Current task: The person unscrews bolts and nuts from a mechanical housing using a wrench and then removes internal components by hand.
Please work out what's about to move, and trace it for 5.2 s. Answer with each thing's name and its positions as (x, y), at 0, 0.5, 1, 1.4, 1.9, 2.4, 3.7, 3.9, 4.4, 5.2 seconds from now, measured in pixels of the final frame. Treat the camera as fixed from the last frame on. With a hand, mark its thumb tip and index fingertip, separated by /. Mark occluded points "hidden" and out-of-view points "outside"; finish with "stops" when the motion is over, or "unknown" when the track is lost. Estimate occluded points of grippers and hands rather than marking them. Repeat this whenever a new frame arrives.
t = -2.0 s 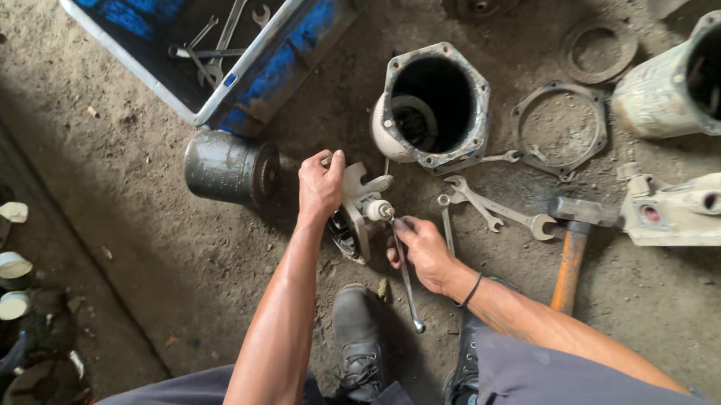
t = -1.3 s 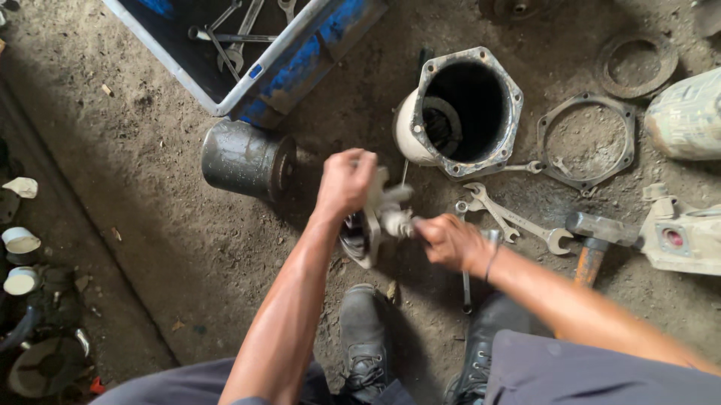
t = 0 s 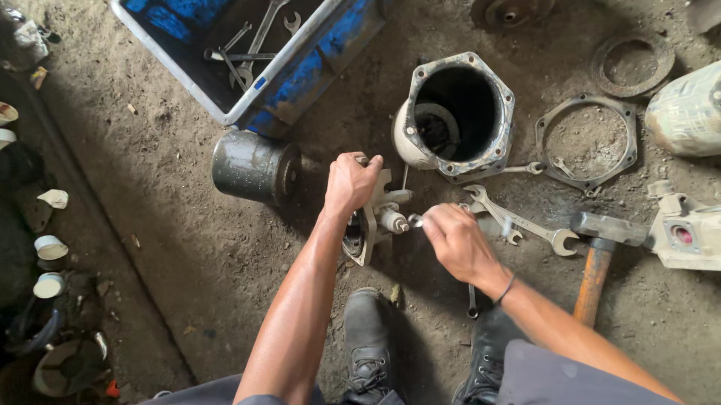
beige metal housing cover with fittings: (370, 214) (370, 211) (372, 213) (377, 228) (384, 222) (389, 213) (384, 217) (386, 216) (384, 215) (381, 208)
long silver double-ended ring wrench: (455, 224) (415, 264) (423, 264) (460, 243) (416, 278) (422, 282) (405, 284) (406, 287) (442, 196) (454, 196)
left hand: (380, 154)/(364, 160) (389, 163)/(375, 175) (392, 166)/(378, 176) (411, 182)/(400, 184) (421, 175)/(404, 160) (410, 270)/(384, 184) (396, 258)/(396, 188) (400, 263)/(397, 189) (401, 260)/(395, 189) (409, 257)/(360, 182)
right hand: (423, 221)/(424, 221) (406, 226)/(396, 234) (410, 229)/(403, 229) (425, 233)/(431, 235) (407, 249)/(400, 257) (408, 250)/(399, 254) (409, 254)/(394, 262) (403, 256)/(389, 259) (421, 243)/(410, 236) (427, 234)/(412, 226)

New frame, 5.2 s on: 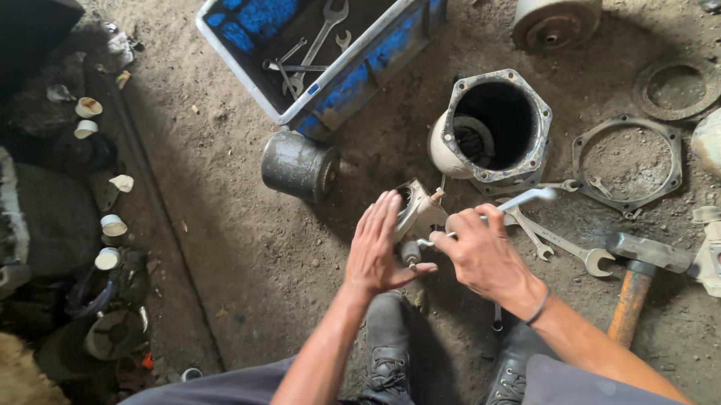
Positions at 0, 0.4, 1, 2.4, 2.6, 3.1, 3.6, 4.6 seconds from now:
beige metal housing cover with fittings: (412, 220) (411, 221) (411, 223) (415, 233) (432, 247) (423, 230) (434, 239) (430, 238)
long silver double-ended ring wrench: (484, 216) (458, 262) (457, 272) (449, 282) (468, 299) (471, 290) (477, 298) (477, 293)
left hand: (436, 271)/(394, 195) (431, 269)/(390, 214) (430, 272)/(395, 212) (421, 266)/(420, 221) (429, 274)/(437, 232) (437, 219)/(425, 201) (449, 233)/(438, 213) (442, 230)/(439, 211)
right hand: (455, 251)/(441, 242) (431, 247)/(429, 239) (422, 247)/(433, 256) (439, 263)/(436, 277) (454, 269)/(444, 293) (449, 246)/(443, 269) (461, 260)/(449, 274) (455, 265)/(445, 282)

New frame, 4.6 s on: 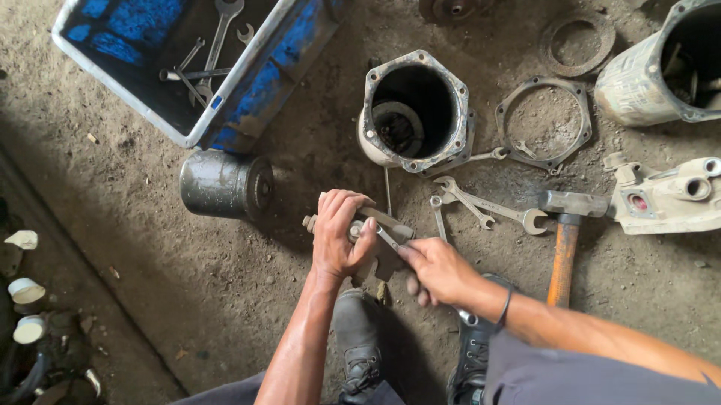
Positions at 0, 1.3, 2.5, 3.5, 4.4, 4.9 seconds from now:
long silver double-ended ring wrench: (422, 273) (427, 219) (412, 266) (406, 279) (409, 267) (433, 211)
left hand: (374, 223)/(368, 205) (368, 214)/(364, 195) stops
right hand: (397, 252)/(391, 269) (407, 222)/(421, 221) (398, 245)/(397, 259) (392, 245)/(390, 264) (398, 246)/(392, 258) (413, 212)/(416, 214)

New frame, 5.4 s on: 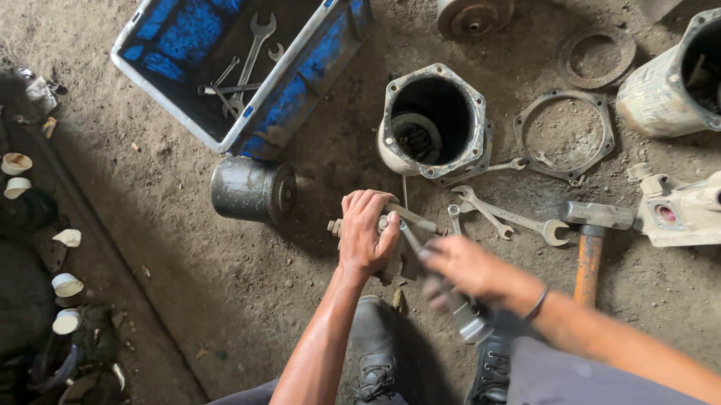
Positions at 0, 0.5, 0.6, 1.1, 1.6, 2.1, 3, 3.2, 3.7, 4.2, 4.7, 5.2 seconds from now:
long silver double-ended ring wrench: (437, 277) (443, 262) (435, 276) (467, 207) (421, 214) (410, 218) stops
left hand: (398, 217)/(391, 198) (396, 215)/(392, 200) (396, 214)/(391, 198) (394, 214)/(388, 194) (397, 209)/(392, 166) (393, 212)/(389, 165) (393, 205)/(384, 154) (394, 203)/(385, 153) (395, 200)/(385, 150) (397, 197)/(384, 146) (397, 195)/(382, 143) (397, 195)/(379, 141)
right hand: (417, 251)/(415, 266) (428, 248)/(425, 255) (419, 253)/(415, 263) (432, 217)/(448, 219) (413, 215)/(405, 209) (415, 219)/(399, 210) (411, 222)/(399, 212) (415, 225)/(403, 210) (418, 225)/(403, 206) (416, 222)/(406, 208) (413, 221)/(403, 203) (414, 216)/(404, 201)

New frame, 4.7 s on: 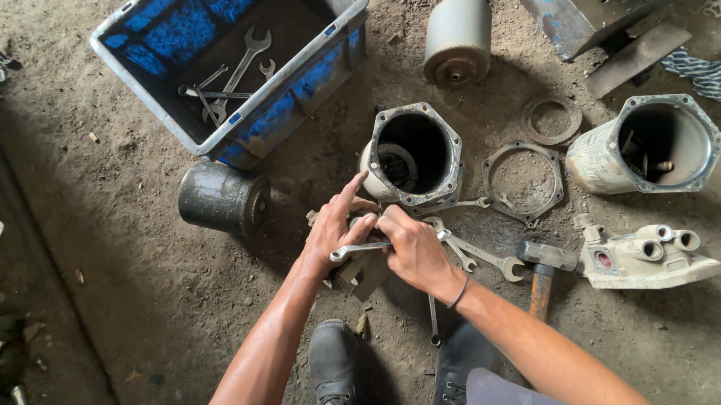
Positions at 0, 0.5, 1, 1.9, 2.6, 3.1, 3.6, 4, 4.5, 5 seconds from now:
left hand: (377, 218)/(364, 169) (377, 218)/(361, 167) (376, 218)/(361, 166) (373, 217)/(356, 166) (373, 216)/(353, 164) (373, 215)/(351, 163) stops

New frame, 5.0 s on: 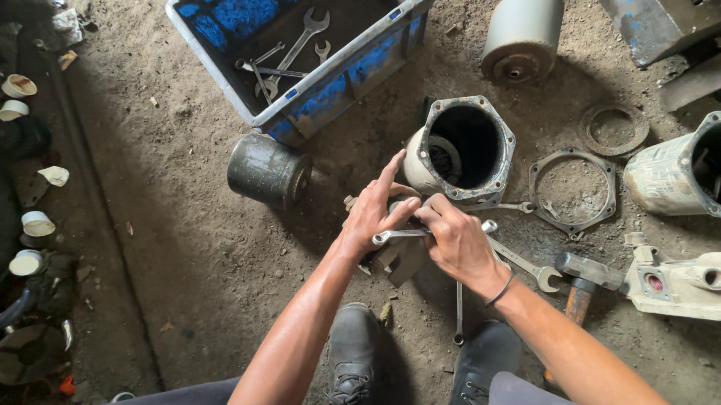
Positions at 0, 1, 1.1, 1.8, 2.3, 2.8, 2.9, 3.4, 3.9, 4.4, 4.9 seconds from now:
beige metal housing cover with fittings: (392, 239) (383, 220) (383, 216) (380, 216) (376, 225) (372, 218) (376, 218) (381, 218) stops
long silver double-ended ring wrench: (434, 232) (427, 215) (423, 215) (409, 221) (407, 222) (415, 244) (419, 247) (422, 243) (421, 239) (424, 235) (427, 232)
left hand: (417, 204)/(399, 150) (380, 208)/(358, 175) (388, 217)/(369, 195) (366, 231)/(384, 213) (369, 234)/(370, 217) (362, 209)/(365, 195) (367, 210)/(370, 194) (373, 206)/(372, 192) (379, 202)/(374, 188) stops
right hand: (432, 231)/(418, 209) (399, 231)/(414, 218) (397, 231)/(414, 218) (385, 242)/(404, 222) (382, 237)/(404, 218) (400, 242)/(398, 218) (402, 241)/(402, 219) (407, 240)/(406, 217) (410, 235)/(411, 214) stops

